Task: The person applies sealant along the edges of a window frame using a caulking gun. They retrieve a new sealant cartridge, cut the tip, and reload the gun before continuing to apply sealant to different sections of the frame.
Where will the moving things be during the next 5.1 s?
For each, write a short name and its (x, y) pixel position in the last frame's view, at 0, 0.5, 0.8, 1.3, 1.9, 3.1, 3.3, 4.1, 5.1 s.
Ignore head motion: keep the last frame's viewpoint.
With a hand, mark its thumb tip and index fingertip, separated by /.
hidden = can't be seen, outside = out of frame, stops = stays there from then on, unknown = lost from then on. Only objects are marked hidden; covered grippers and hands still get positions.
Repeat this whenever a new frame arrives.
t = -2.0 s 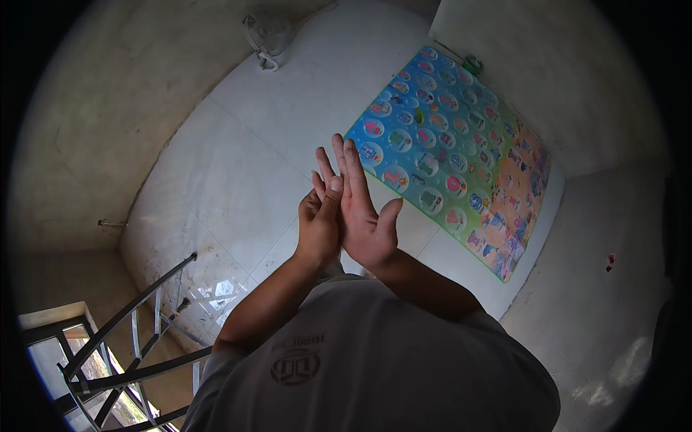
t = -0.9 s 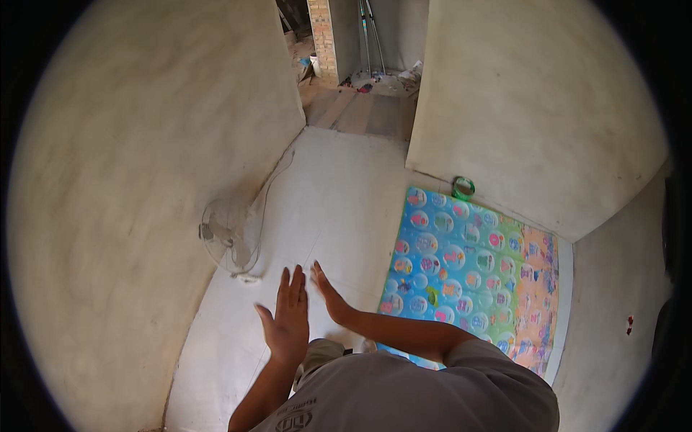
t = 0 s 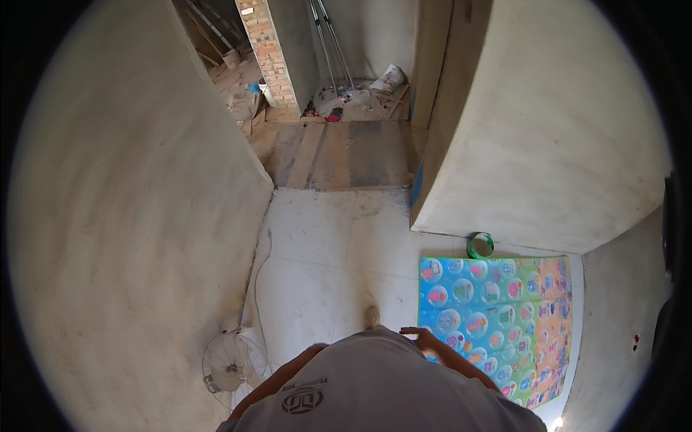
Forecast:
left hand: (320, 354)/(315, 348) (187, 147)/(187, 158) (238, 76)/(236, 83) (234, 60)/(234, 67) (232, 66)/(231, 70) (213, 100)/(211, 106) (210, 97)/(210, 103) (183, 107)/(186, 112) (165, 124)/(168, 126)
right hand: (402, 344)/(401, 333) (346, 134)/(335, 135) (285, 97)/(278, 101) (271, 74)/(266, 80) (266, 73)/(265, 78) (241, 58)/(244, 60) (251, 66)/(254, 67) (202, 83)/(201, 83) (143, 125)/(144, 126)

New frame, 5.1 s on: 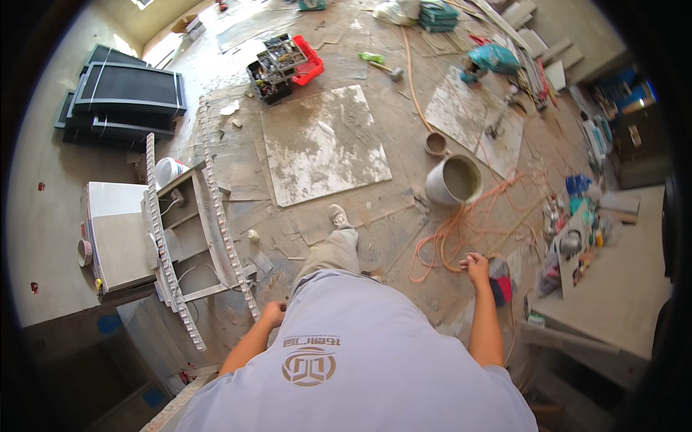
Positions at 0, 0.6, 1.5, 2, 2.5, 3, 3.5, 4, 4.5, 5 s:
left hand: (292, 311)/(286, 310) (240, 147)/(238, 150) (218, 147)/(217, 154) (176, 123)/(176, 129) (175, 77)/(173, 79) (173, 65)/(173, 67) (163, 31)/(162, 32) (164, 35)/(165, 37) (169, 25)/(171, 26) (194, 31)/(194, 34)
right hand: (467, 257)/(463, 256) (401, 190)/(405, 193) (304, 46)/(308, 49) (279, 57)/(285, 61) (239, 18)/(243, 20) (242, 15)/(246, 16) (226, 8)/(228, 11) outside (198, 2)/(200, 3) (197, 28)/(195, 29)

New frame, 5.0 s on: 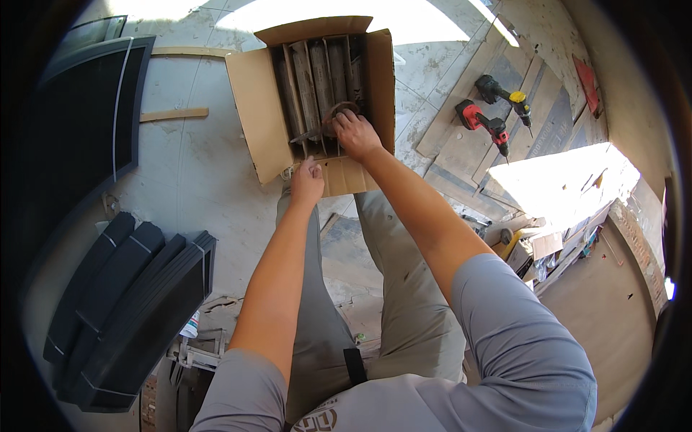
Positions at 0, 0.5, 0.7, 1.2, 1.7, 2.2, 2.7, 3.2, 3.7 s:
scissors with orange-brown handles: (325, 129) (343, 100) (364, 108) (377, 135) (378, 187) (460, 379) outside outside outside
silver foil sealant cartridge: hidden hidden hidden (299, 90) (297, 109) (100, 385) outside outside outside
left hand: (316, 165)/(310, 157) (310, 135)/(316, 138) (310, 131)/(304, 140) (312, 118)/(301, 134) (304, 128)/(301, 147) outside/(209, 401) outside outside outside
right hand: (343, 136)/(338, 124) (352, 127)/(358, 118) (365, 143)/(372, 138) (370, 160)/(374, 155) (362, 206)/(372, 204) (409, 343)/(425, 330) outside outside outside

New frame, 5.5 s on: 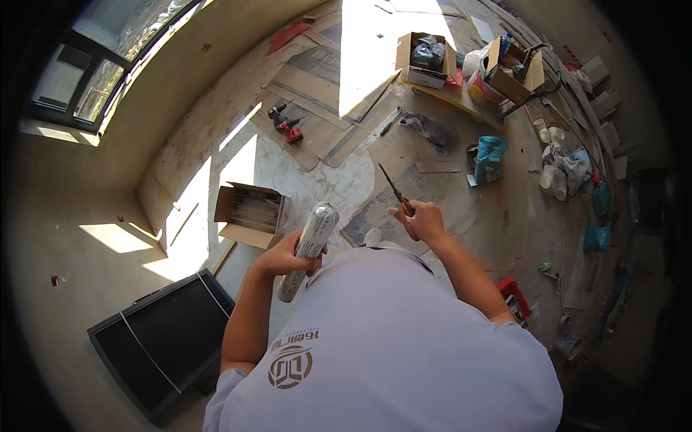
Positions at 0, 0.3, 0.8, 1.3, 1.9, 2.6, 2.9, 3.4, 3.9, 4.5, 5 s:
scissors with orange-brown handles: (403, 201) (392, 223) (272, 208) (248, 212) (247, 200) hidden hidden hidden hidden hidden hidden
silver foil sealant cartridge: (308, 249) (287, 268) (257, 273) (257, 304) (243, 275) (383, 203) (471, 206) (542, 191) (577, 206) (601, 249) (611, 299)
left hand: (318, 268)/(323, 253) (298, 280)/(293, 267) (261, 281)/(257, 278) (262, 301)/(261, 301) (252, 276)/(248, 276) (378, 221)/(380, 211) (462, 216)/(465, 206) (538, 195)/(540, 192) (574, 210)/(575, 206) (599, 253)/(600, 250) (609, 300)/(609, 300)
right hand: (392, 211)/(410, 218) (397, 239)/(409, 241) (315, 214)/(311, 208) (272, 209)/(273, 207) (352, 263)/(365, 258) (403, 341)/(396, 342) (393, 333)/(384, 332) (429, 310)/(419, 310) (468, 293)/(461, 292) (520, 295)/(516, 293) (537, 301)/(535, 302)

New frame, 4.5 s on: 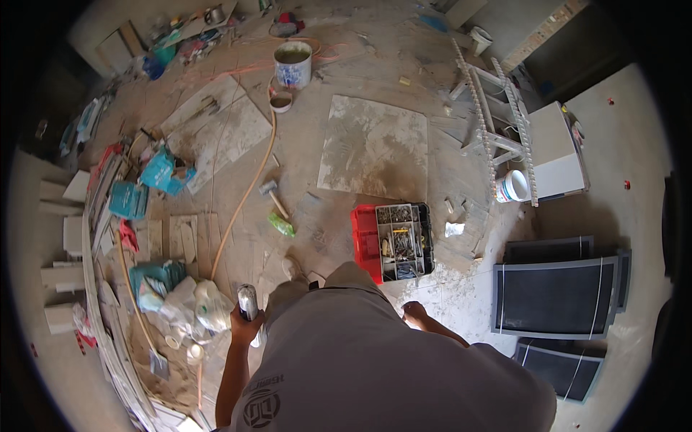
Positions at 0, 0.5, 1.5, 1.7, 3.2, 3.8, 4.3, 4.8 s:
silver foil sealant cartridge: (250, 309) (236, 147) (320, 2) outside outside (524, 26) (554, 54) (580, 90)
left hand: (262, 311)/(254, 309) (246, 156)/(242, 150) (325, 6)/(323, 4) outside outside (524, 28)/(525, 28) (554, 56)/(556, 56) (580, 92)/(581, 92)
right hand: (401, 314)/(400, 315) (364, 257)/(364, 254) (376, 115)/(376, 117) (373, 94)/(372, 99) (484, 41)/(484, 44) (484, 54)/(482, 55) (537, 97)/(535, 96) (543, 107)/(541, 107)

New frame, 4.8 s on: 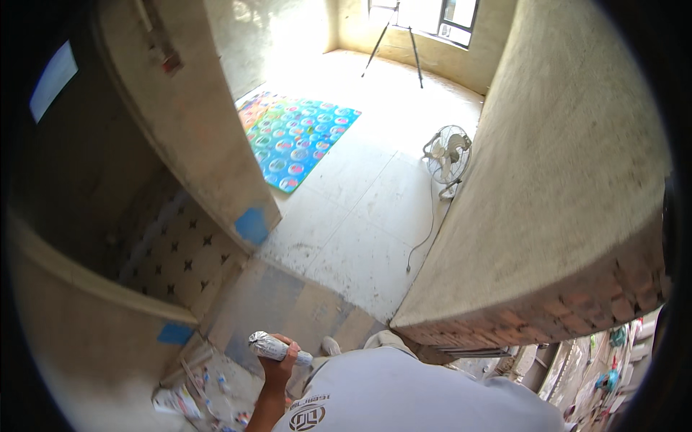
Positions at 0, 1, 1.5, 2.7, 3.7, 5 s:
silver foil sealant cartridge: (277, 349) (283, 120) (311, 72) (341, 39) (334, 27) (345, 16)
left hand: (294, 346)/(284, 343) (292, 119)/(287, 119) (317, 73)/(313, 70) (346, 40)/(343, 39) (338, 28)/(336, 27) (347, 17)/(346, 16)
right hand: (422, 364)/(422, 364) (393, 178)/(395, 182) (382, 175)/(384, 179) (392, 105)/(393, 108) (371, 72)/(371, 75) (365, 49)/(366, 51)

